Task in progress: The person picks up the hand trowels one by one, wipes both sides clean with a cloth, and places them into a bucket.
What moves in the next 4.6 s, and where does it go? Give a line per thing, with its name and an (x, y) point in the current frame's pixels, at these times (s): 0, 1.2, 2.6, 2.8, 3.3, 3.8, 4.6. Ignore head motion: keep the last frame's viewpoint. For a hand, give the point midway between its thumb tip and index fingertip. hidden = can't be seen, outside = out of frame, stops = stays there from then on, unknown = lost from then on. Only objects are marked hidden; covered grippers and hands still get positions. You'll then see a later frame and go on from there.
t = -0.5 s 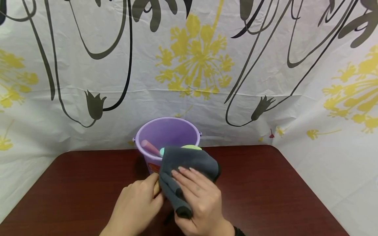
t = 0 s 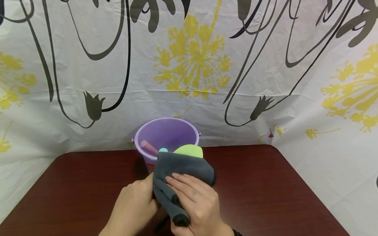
green hand trowel with wooden handle: (187, 152) (177, 170) (158, 142) (157, 137) (167, 132) (167, 145) (170, 148)
dark gray cloth: (181, 172) (204, 156) (227, 159) (229, 159) (228, 159) (216, 166) (243, 179)
left hand: (163, 190) (166, 192) (140, 160) (140, 149) (152, 139) (159, 146) (161, 150)
right hand: (169, 201) (210, 162) (249, 151) (250, 149) (249, 151) (239, 149) (259, 161)

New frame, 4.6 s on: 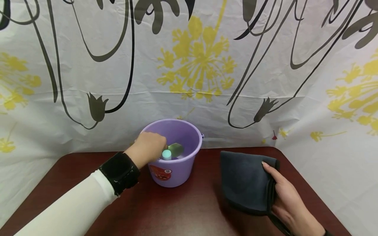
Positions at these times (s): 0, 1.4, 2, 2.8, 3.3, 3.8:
green hand trowel with wooden handle: (174, 149) (173, 158) (173, 158) (173, 158) (174, 158) hidden
dark gray cloth: (247, 182) (247, 180) (232, 199) (236, 200) (237, 195) (237, 195)
right hand: (263, 163) (258, 173) (238, 209) (230, 218) (228, 208) (227, 211)

